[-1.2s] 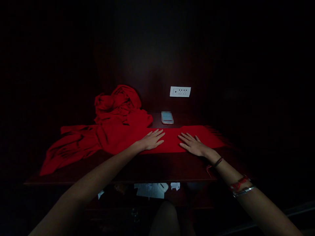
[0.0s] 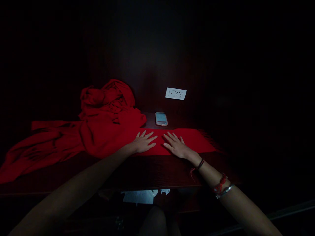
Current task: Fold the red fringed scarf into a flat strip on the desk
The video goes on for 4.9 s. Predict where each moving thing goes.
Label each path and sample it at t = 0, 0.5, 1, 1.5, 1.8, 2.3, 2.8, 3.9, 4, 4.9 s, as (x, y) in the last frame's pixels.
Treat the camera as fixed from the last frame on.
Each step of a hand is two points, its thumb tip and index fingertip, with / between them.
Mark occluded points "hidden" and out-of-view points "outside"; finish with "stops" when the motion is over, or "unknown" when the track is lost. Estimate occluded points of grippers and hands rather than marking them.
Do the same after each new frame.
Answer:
red fringed scarf: (140, 142) (140, 142) (140, 140) (140, 138) (140, 137) (140, 137) (140, 137) (140, 138) (140, 138) (136, 136)
right hand: (164, 144)/(164, 135) (164, 149)/(163, 140) (162, 153)/(159, 149) (158, 147)/(157, 147) (159, 145)/(158, 146) (155, 147)/(156, 149) (154, 146)/(154, 147) (149, 145)/(150, 147) (149, 144)/(150, 146) (135, 140)/(135, 141)

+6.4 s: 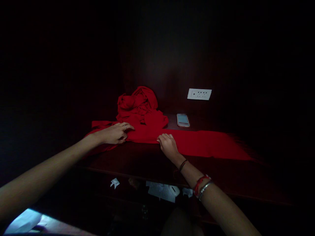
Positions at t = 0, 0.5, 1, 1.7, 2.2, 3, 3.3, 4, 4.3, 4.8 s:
left hand: (124, 140)/(122, 142) (150, 141)/(151, 138) (150, 146)/(150, 145) (156, 143)/(163, 140) (157, 140)/(158, 138) (153, 140)/(161, 136) (154, 147)/(161, 142) (162, 151)/(172, 149) (162, 145)/(169, 145) (167, 145)/(168, 145)
right hand: (158, 140)/(159, 141) (158, 140)/(158, 141) (159, 146)/(160, 146) (159, 152)/(157, 153) (159, 153)/(159, 154) (161, 153)/(152, 152) (162, 152)/(155, 151) (184, 155)/(177, 150) (183, 154)/(177, 147) (179, 150)/(179, 150)

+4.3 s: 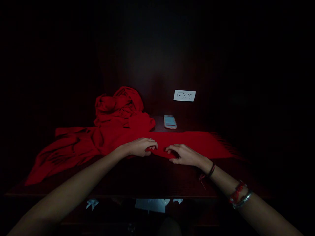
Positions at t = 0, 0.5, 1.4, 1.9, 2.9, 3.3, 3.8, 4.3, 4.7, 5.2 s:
left hand: (149, 151)/(157, 150) (155, 150)/(155, 150) (157, 152)/(154, 152) (157, 152)/(155, 154) (146, 142)/(153, 136) (152, 140)/(156, 135) (153, 139)/(156, 134) (157, 139)/(161, 135) (162, 146)/(168, 142) (152, 133)/(155, 130)
right hand: (171, 159)/(166, 152) (168, 154)/(167, 155) (168, 155)/(168, 156) (161, 156)/(161, 156) (161, 160)/(161, 162) stops

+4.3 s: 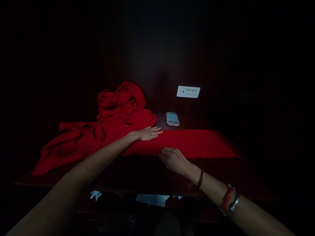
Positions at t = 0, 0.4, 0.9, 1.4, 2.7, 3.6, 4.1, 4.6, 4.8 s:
left hand: (158, 136)/(162, 132) (163, 143)/(170, 139) (153, 129)/(157, 127) (152, 150)/(159, 143) (156, 156)/(161, 145) unknown
right hand: (161, 157)/(162, 160) (161, 157)/(162, 159) (161, 156)/(162, 160) (161, 159)/(161, 159) (167, 162)/(167, 148) (170, 142)/(171, 135) (204, 136)/(205, 132) (168, 146)/(167, 137) (184, 140)/(183, 133)

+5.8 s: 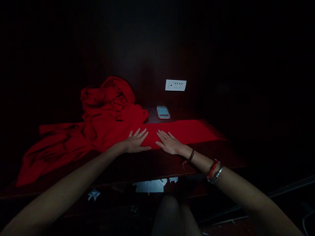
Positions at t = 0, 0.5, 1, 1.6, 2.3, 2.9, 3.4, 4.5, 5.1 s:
right hand: (155, 143)/(156, 134) (179, 139)/(178, 131) (144, 145)/(148, 134) (178, 143)/(177, 134) (162, 129)/(165, 124) (166, 126)/(168, 121) (162, 152)/(159, 140) (152, 151)/(150, 145) (152, 146)/(151, 144)

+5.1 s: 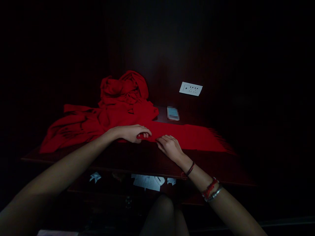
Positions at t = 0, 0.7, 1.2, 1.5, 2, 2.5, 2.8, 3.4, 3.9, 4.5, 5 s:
red fringed scarf: (152, 132) (151, 130) (150, 132) (149, 131) (151, 126) (175, 126) (184, 130) (183, 134) (183, 136) (182, 132) (177, 131)
left hand: (141, 140)/(151, 137) (149, 140)/(146, 141) (150, 124)/(151, 121) (150, 122)/(150, 122) (158, 115)/(161, 113) (192, 108)/(195, 105) (207, 115)/(209, 113) (204, 124)/(206, 123) (204, 125)/(206, 124) (188, 147)/(193, 139) (185, 142)/(187, 141)
right hand: (158, 143)/(157, 142) (157, 141)/(158, 142) (156, 143)/(154, 143) (157, 143)/(155, 142) (165, 136)/(161, 128) (209, 132)/(199, 124) (227, 140)/(218, 135) (225, 148)/(219, 143) (227, 149)/(221, 146) (220, 149)/(216, 145) (219, 146)/(215, 146)

